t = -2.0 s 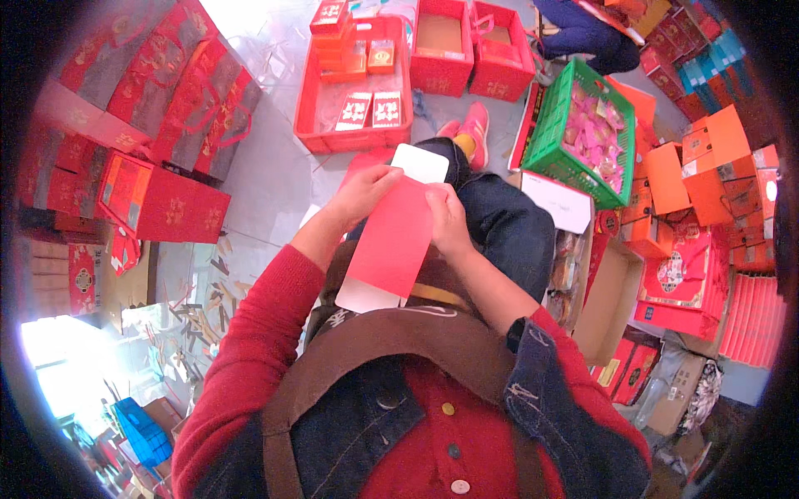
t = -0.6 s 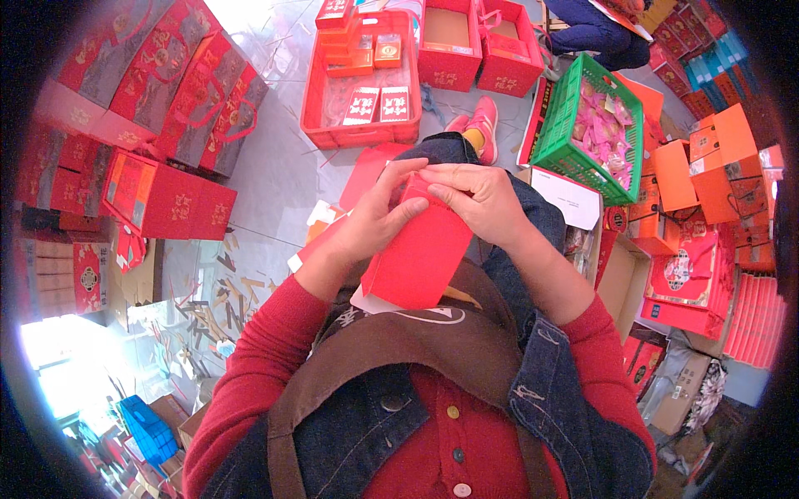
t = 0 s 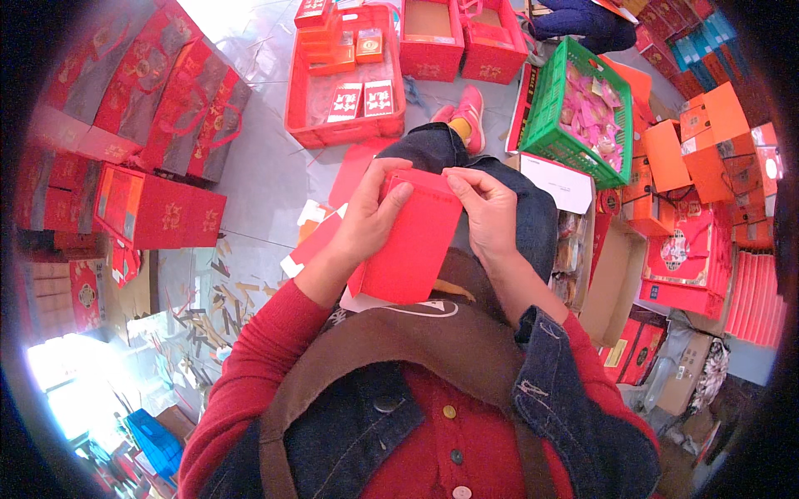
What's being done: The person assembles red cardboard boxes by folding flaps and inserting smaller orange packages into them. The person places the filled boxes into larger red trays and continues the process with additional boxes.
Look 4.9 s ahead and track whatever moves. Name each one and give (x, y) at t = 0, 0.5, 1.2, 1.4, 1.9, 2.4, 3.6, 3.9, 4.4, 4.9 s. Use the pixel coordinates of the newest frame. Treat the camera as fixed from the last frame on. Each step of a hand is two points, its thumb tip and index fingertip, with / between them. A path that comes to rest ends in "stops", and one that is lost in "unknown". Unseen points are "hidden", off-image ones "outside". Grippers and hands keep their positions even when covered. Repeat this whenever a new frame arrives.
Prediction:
red cardboard box: (407, 240) (406, 239) (408, 242) (412, 247) (418, 238) (410, 243) (418, 232) (369, 200) (354, 204) (400, 179)
clear wrapped food packet: hidden hidden hidden hidden hidden hidden hidden hidden (525, 277) (542, 207)
left hand: (407, 188)/(406, 169) (402, 185)/(403, 171) (407, 190)/(407, 177) (411, 192)/(412, 180) (416, 204)/(418, 171) (403, 193)/(412, 183) (409, 196)/(414, 158) (356, 148)/(351, 136) (338, 156)/(348, 153) (346, 143)/(344, 143)
right hand: (451, 179)/(447, 171) (453, 186)/(446, 177) (449, 198)/(445, 193) (447, 202)/(441, 195) (465, 201)/(456, 192) (463, 202)/(451, 198) (457, 188)/(448, 183) (564, 215)/(562, 210) (510, 277)/(518, 278) (559, 216)/(574, 198)

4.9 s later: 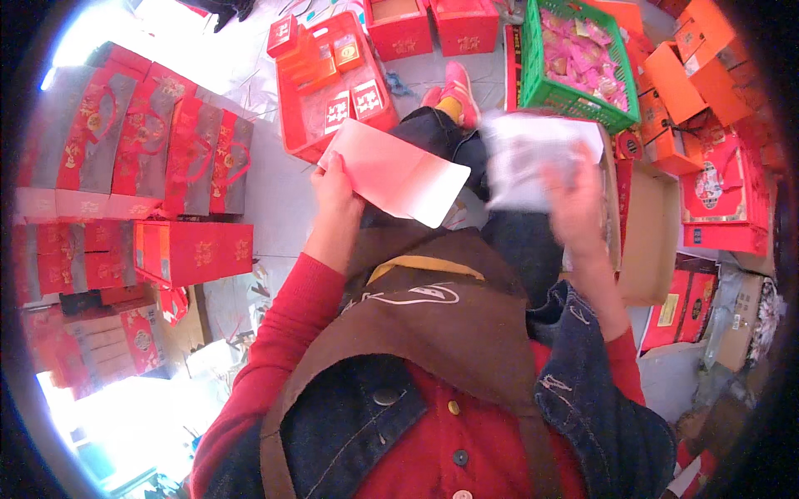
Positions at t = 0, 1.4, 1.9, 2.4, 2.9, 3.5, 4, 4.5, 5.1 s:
red cardboard box: (392, 172) (418, 139) (351, 220) (353, 220) (359, 229) (363, 241) stops
clear wrapped food packet: (529, 165) (457, 134) hidden hidden hidden hidden hidden hidden hidden
left hand: (331, 152)/(332, 152) (370, 169)/(391, 155) (381, 259)/(342, 211) (342, 222)/(307, 182) (340, 197)/(345, 174) (343, 205)/(329, 183) (344, 209)/(326, 175) (342, 211)/(337, 182) (347, 213)/(342, 196)
right hand: (549, 170)/(564, 146) (398, 191)/(417, 156) (389, 249)/(381, 189) (381, 223)/(389, 152) (366, 200)/(363, 165) (382, 172)/(374, 160) (360, 187)/(355, 175) (356, 192)/(352, 182) (391, 203)/(382, 189)

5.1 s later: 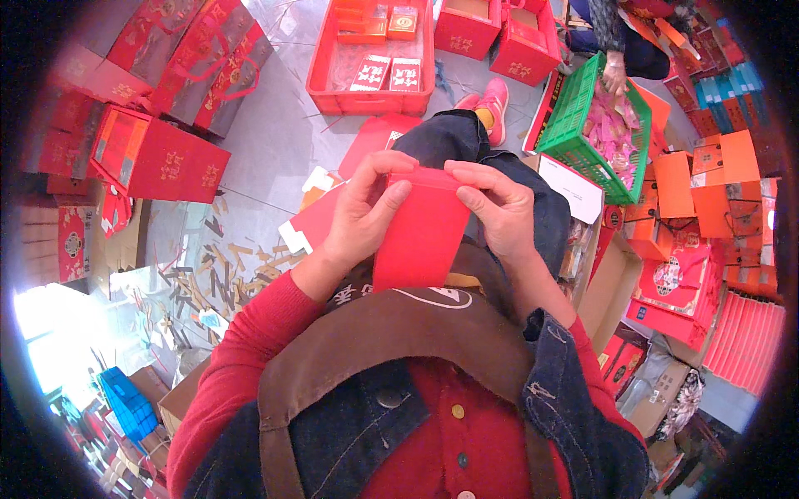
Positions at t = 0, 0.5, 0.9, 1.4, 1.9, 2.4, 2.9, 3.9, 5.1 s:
red cardboard box: (421, 230) (402, 216) (384, 213) (414, 81) (381, 84) (371, 74) stops
red cardboard box: (376, 136) (376, 136) (376, 136) (376, 136) (376, 136) (376, 136) (394, 135) (443, 37) (591, 176)
left hand: (406, 187)/(409, 168) (378, 154)/(381, 156) (374, 148)/(377, 151) (395, 95)/(392, 90) (384, 95)/(383, 102) (397, 139)/(397, 143) (401, 184)/(372, 153) (363, 103)/(371, 80) (441, 177)/(422, 116)
right hand: (457, 196)/(453, 179) (463, 183)/(448, 147) (434, 198)/(420, 158) (439, 118)/(444, 104) (582, 241)/(583, 241) (542, 271)/(539, 271) (569, 308)/(566, 309) (532, 132)/(539, 110) (489, 136)/(519, 98)

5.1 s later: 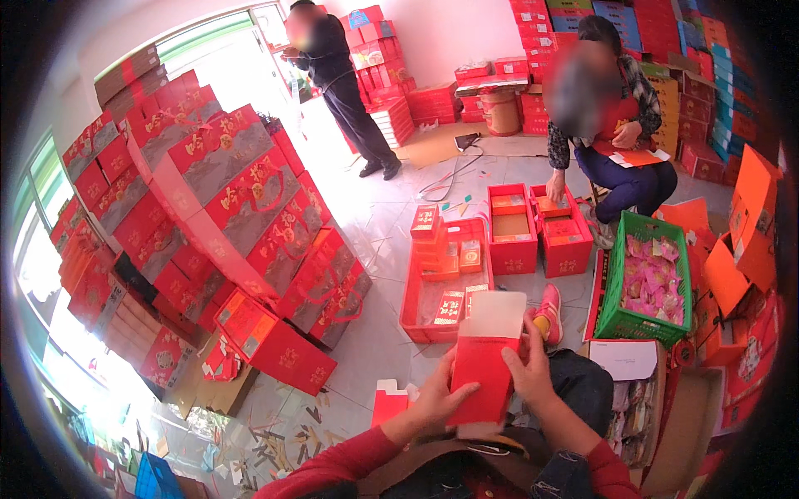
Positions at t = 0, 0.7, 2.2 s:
red cardboard box: (484, 368) (477, 392) (480, 407)
left hand: (478, 383)/(464, 347) (469, 362)/(472, 351) (465, 368)/(464, 351)
right hand: (506, 351)/(524, 318) (492, 368)/(492, 356) (495, 354)/(484, 355)

